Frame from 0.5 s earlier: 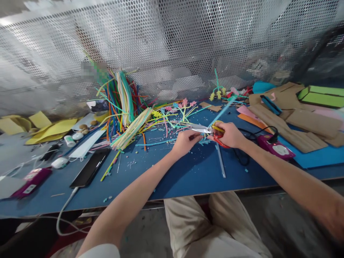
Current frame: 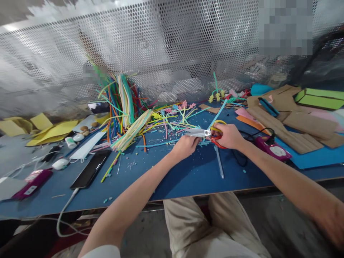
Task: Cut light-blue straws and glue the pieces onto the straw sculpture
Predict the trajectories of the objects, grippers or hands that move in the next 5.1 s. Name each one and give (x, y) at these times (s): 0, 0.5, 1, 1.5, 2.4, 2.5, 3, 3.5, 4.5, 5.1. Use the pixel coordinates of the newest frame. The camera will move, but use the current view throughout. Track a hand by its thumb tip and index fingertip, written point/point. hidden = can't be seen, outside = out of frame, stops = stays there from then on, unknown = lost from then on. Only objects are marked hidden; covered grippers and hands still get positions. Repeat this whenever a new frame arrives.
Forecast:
scissors with red and yellow handles: (209, 134) (218, 125) (203, 138) (201, 153) (211, 133) (212, 134) (211, 136) (210, 136) (208, 133) (211, 126)
long light-blue fuzzy straw: (218, 116) (207, 112) (191, 103) (182, 100) (193, 103) (199, 102) (203, 104) (201, 105) (204, 124) (206, 134)
left hand: (199, 139)/(201, 140) (202, 135)/(201, 136) (191, 127)/(190, 128) (186, 122)/(185, 125) (191, 127)/(191, 129) (192, 128)/(192, 130) (197, 131)/(196, 134) (195, 131)/(196, 133) (195, 133)/(195, 135) (190, 135)/(191, 138)
right hand: (210, 138)/(213, 133) (209, 128)/(214, 128) (207, 141)/(207, 138) (207, 149)/(203, 147) (209, 140)/(218, 137) (209, 142)/(217, 139) (208, 146)/(210, 141) (207, 141)/(212, 139) (209, 136)/(213, 135) (212, 133)/(216, 131)

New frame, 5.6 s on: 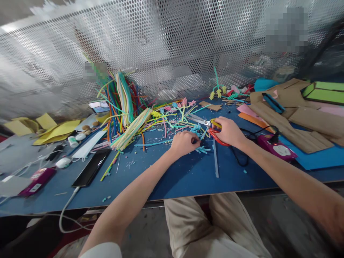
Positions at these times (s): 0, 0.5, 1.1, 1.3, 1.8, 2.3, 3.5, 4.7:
scissors with red and yellow handles: (210, 125) (213, 123) (213, 126) (213, 123) (214, 123) (213, 124) (217, 121) (216, 121)
long light-blue fuzzy straw: (205, 133) (208, 116) (213, 116) (216, 114) (217, 113) (217, 113) (214, 118) (210, 117)
left hand: (199, 142)/(198, 142) (194, 130)/(192, 133) (200, 138)/(198, 138) (192, 137)/(191, 132) (183, 138)/(185, 137) (185, 140)/(186, 141) (200, 139)/(198, 141) (206, 141)/(206, 141)

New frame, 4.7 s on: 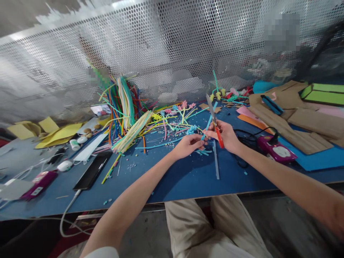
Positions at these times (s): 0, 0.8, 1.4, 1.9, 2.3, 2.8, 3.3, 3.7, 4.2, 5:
scissors with red and yellow handles: (216, 123) (214, 124) (210, 128) (210, 135) (212, 137) (211, 137) (208, 136) (208, 135) (208, 135) (216, 121)
long light-blue fuzzy straw: (210, 120) (210, 118) (184, 105) (198, 109) (204, 109) (201, 111) (202, 109) (202, 111) (202, 112) (205, 141)
left hand: (206, 143)/(206, 143) (205, 140)/(208, 142) (189, 127)/(190, 127) (194, 130)/(194, 133) (198, 133)/(198, 135) (196, 133)/(197, 135) (195, 133)/(194, 136) (194, 133)/(194, 137) (195, 134)/(195, 136) (190, 143)/(190, 142)
right hand: (205, 134)/(211, 130) (204, 134)/(210, 130) (206, 135)/(213, 132) (207, 145)/(215, 141) (209, 148)/(213, 143) (207, 149)/(211, 143) (211, 143)/(212, 140) (209, 141)/(212, 140) (210, 141)/(211, 138) (219, 130)/(222, 128)

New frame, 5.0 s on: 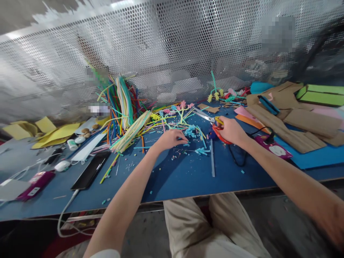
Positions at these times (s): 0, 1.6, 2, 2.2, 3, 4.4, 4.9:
scissors with red and yellow handles: (213, 121) (230, 116) stops
blue hot glue gun with glue stick: (212, 133) hidden (218, 115) (229, 102) (215, 123) hidden (217, 130)
small light-blue branched sprig: (202, 151) (202, 151) (202, 151) (205, 148) (195, 133) (190, 134) (191, 134)
left hand: (188, 142)/(188, 142) (187, 136)/(188, 138) (198, 152)/(197, 151) (197, 149)/(197, 151) (185, 135)/(187, 134) (183, 136)/(183, 138) (184, 137)/(183, 139)

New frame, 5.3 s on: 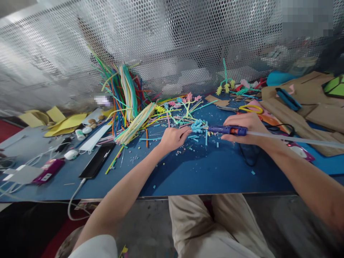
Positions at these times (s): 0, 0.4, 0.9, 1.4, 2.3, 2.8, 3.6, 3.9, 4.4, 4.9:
blue hot glue gun with glue stick: (230, 130) (232, 131) (230, 133) (230, 132) (230, 127) (228, 124) (244, 125) stops
small light-blue branched sprig: (197, 128) (198, 129) (198, 130) (198, 130) (195, 125) (193, 121) (196, 123) (196, 123) (198, 124) (201, 126)
left hand: (189, 131)/(188, 133) (191, 133)/(191, 132) (191, 134)/(191, 132) (191, 134)/(191, 133) (186, 127)/(188, 130) (184, 124)/(185, 122) (186, 125)/(188, 121) (186, 126)/(189, 123) (189, 128)/(191, 124) (191, 131)/(194, 128)
right hand: (222, 139)/(228, 135) (222, 141)/(229, 138) (220, 141)/(230, 138) (220, 141)/(231, 139) (220, 130)/(235, 132) (225, 129)/(220, 124) (205, 139)/(199, 142) (209, 135)/(201, 136) (214, 127)/(212, 127) (212, 125)/(210, 126)

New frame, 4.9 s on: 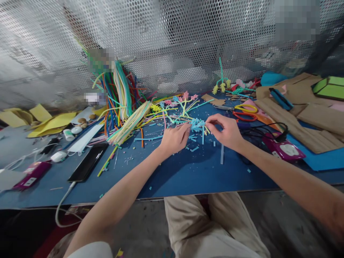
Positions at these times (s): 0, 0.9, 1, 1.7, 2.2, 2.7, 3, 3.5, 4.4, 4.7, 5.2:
left hand: (188, 131)/(191, 127) (191, 133)/(190, 133) (191, 132)/(190, 133) (191, 133)/(189, 136) (188, 132)/(187, 137) (188, 135)/(184, 141) (188, 134)/(185, 140) (186, 133)/(185, 136) (188, 132)/(188, 131) stops
right hand: (209, 125)/(207, 126) (209, 129)/(208, 131) (209, 129)/(208, 131) (208, 130)/(208, 131) (205, 130)/(206, 131) (205, 131)/(205, 134) (206, 130)/(205, 134) (204, 129)/(202, 132) (212, 127)/(206, 122) (213, 127)/(207, 121) (205, 132)/(205, 127)

